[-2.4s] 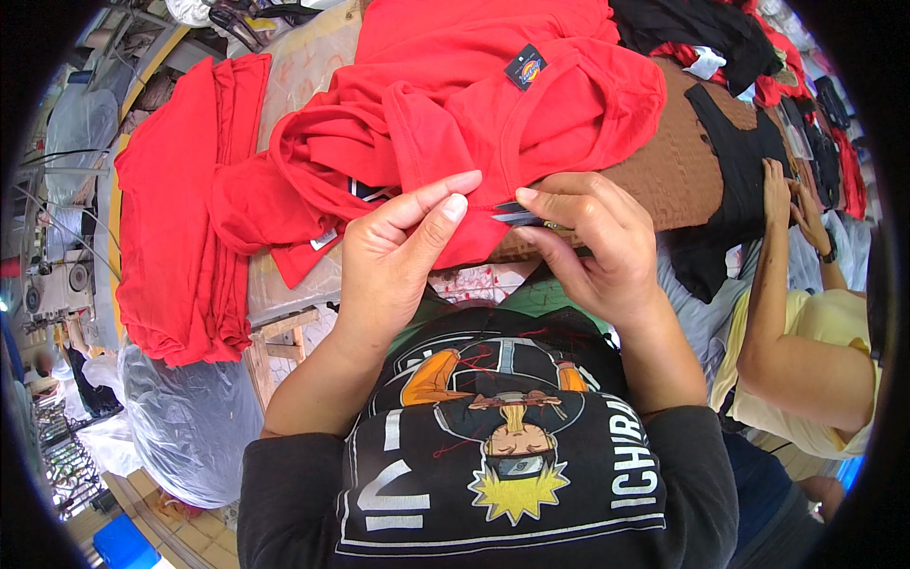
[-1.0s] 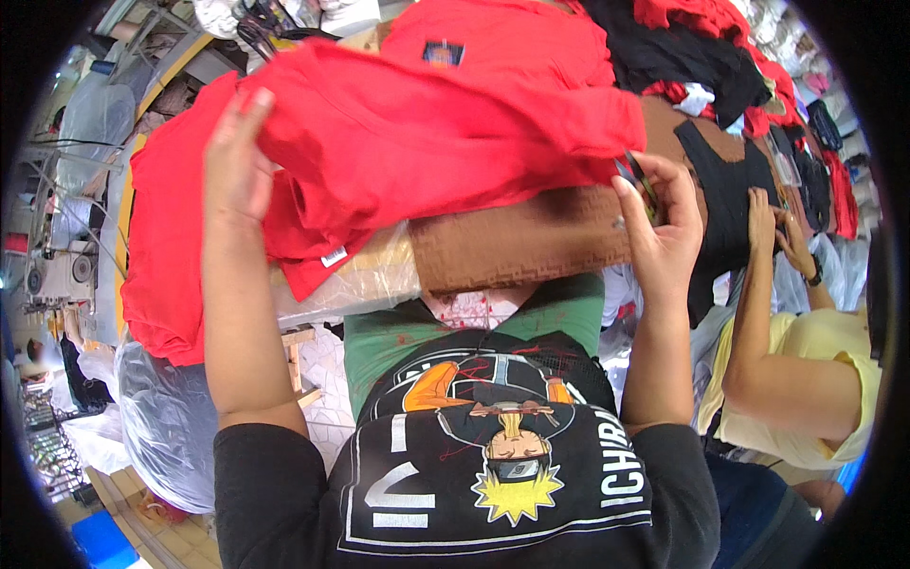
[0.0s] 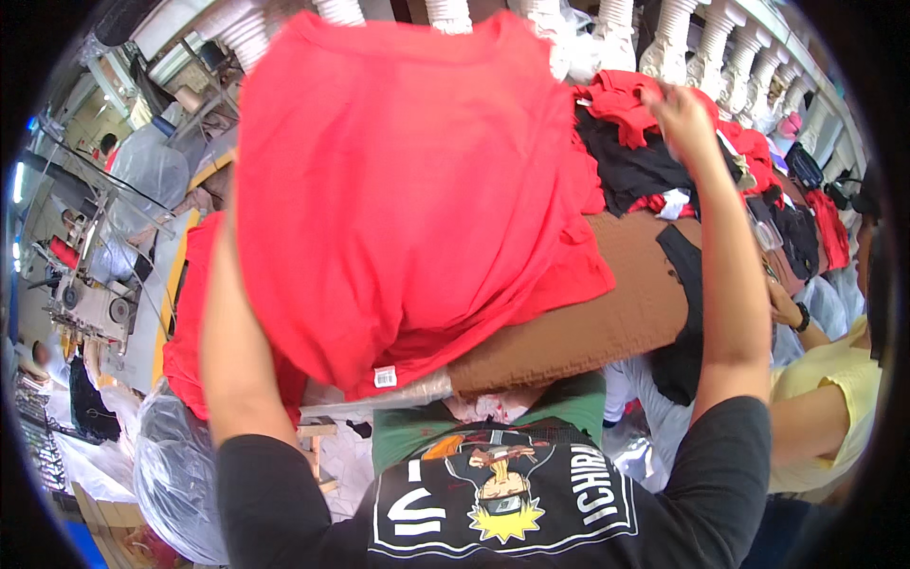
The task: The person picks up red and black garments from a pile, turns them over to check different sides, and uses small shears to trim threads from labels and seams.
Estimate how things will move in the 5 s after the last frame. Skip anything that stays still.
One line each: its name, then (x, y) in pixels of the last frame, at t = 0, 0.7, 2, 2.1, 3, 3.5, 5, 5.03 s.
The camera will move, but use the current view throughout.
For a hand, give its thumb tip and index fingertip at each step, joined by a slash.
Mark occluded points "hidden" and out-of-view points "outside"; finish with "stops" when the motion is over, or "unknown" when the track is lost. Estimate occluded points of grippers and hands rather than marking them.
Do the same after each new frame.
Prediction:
red T-shirt: (398, 192) (422, 246) (270, 297) stops
red T-shirt: (580, 256) (580, 256) (580, 256) (580, 256) (522, 220) (513, 233) (502, 247) (493, 248)
left hand: (235, 142)/(264, 141) (281, 201)/(286, 197) (101, 247)/(113, 233) (238, 186)/(246, 182) (538, 281)/(531, 260) (491, 285)/(482, 282) outside/(641, 486) outside/(658, 519)
right hand: (659, 106)/(664, 97) (565, 192)/(573, 216) (518, 112)/(518, 97) (599, 151)/(599, 140) (559, 326)/(548, 306) (582, 207)/(574, 224) (593, 242)/(600, 241) (591, 242)/(598, 241)

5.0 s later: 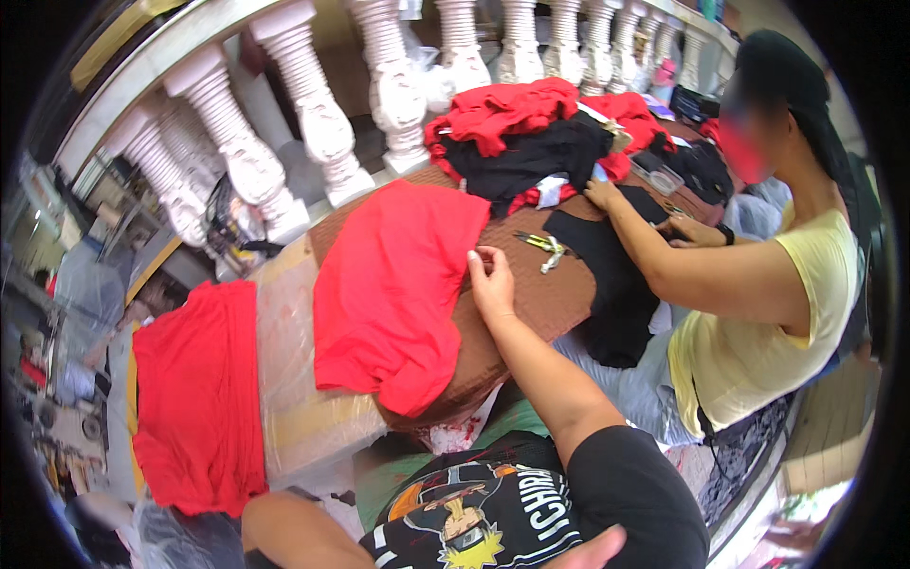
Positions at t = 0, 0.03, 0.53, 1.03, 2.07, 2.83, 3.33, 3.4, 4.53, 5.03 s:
red T-shirt: (395, 289) (388, 292) (400, 297) (384, 262) (299, 207) (305, 165) (397, 307) (397, 307) (405, 329) (392, 345)
yellow-handled thread snips: (539, 242) (539, 242) (539, 242) (539, 242) (539, 242) (539, 242) (539, 242) (539, 242) (508, 279) (489, 332)
left hand: (273, 548)/(517, 439) (304, 561)/(560, 468) (242, 562)/(475, 541) (377, 216)/(360, 196) unknown
right hand: (473, 255)/(483, 251) (472, 255)/(481, 252) (478, 210)/(479, 220) (382, 70)/(381, 84) outside (588, 106)/(568, 112) (549, 216)/(548, 212) (541, 226)/(543, 215) (499, 293)/(503, 293) (489, 358)/(491, 352)

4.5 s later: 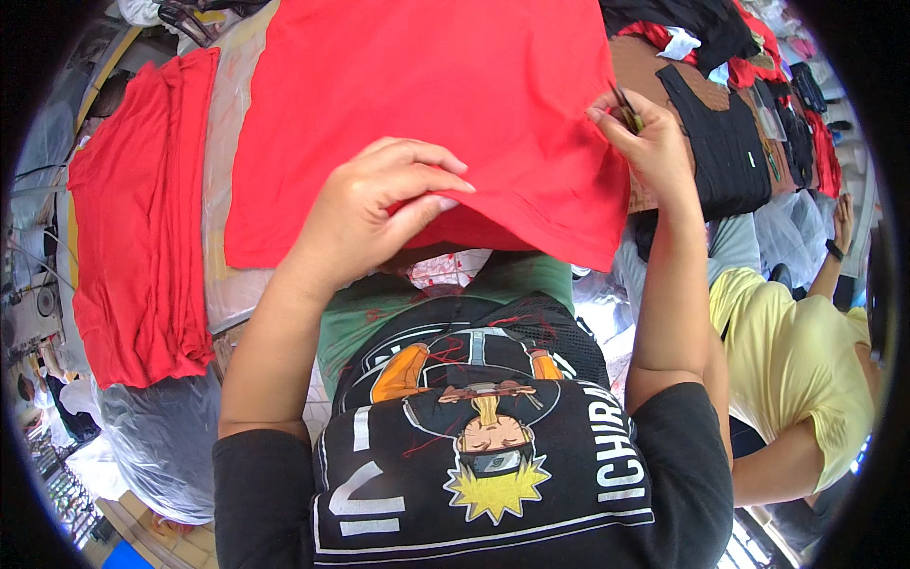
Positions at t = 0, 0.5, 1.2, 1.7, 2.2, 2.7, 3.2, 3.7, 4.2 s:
red T-shirt: (434, 121) (406, 144) (406, 144) (404, 137) (402, 137) (398, 138) (395, 135) (402, 142) (402, 142)
yellow-handled thread snips: (627, 111) (613, 194) (598, 220) (552, 169) (552, 169) (533, 203) (536, 208) (554, 210) (589, 236)
left hand: (432, 207)/(459, 194) (354, 146)/(355, 116) (452, 317)/(463, 295) (482, 237)/(477, 221) (501, 236)/(492, 206) (495, 229)/(493, 212) (486, 204)/(480, 202) (466, 292)/(465, 277) (435, 304)/(459, 284)
right hand: (591, 118)/(593, 120) (573, 221)/(577, 211) (562, 238)/(543, 230) (528, 169)/(519, 167) (526, 171)/(518, 168) (522, 206)/(521, 187) (525, 215)/(521, 203) (539, 224)/(542, 197) (549, 241)/(553, 211)

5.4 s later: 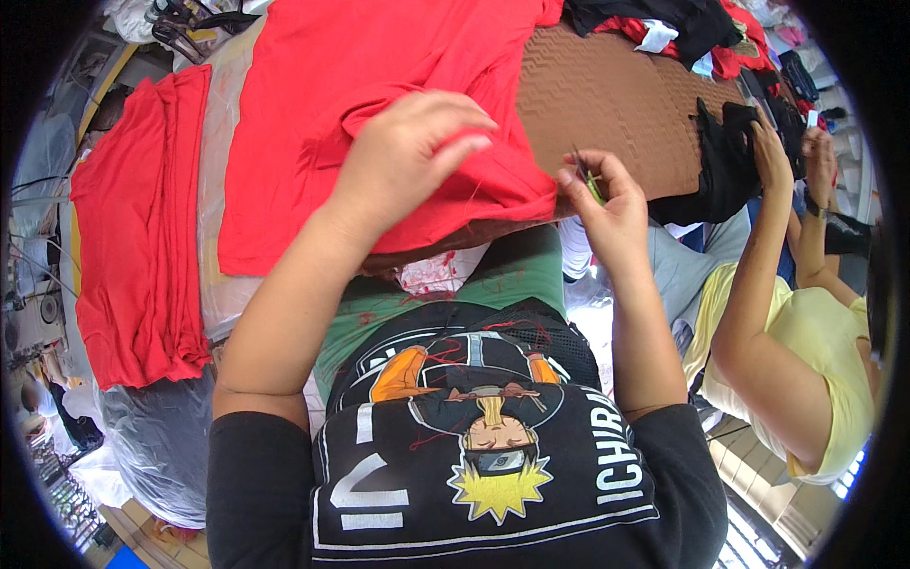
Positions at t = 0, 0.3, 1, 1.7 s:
red T-shirt: (381, 114) (382, 118) (381, 120) (371, 132)
yellow-handled thread snips: (587, 176) (554, 188) (553, 183) (522, 170)
left hand: (480, 150)/(487, 121) (491, 187)/(499, 159) (504, 167)/(500, 160) (484, 185)/(477, 167)
right hand: (559, 173)/(566, 167) (534, 188)/(540, 176) (530, 188)/(538, 177) (509, 171)/(514, 157)

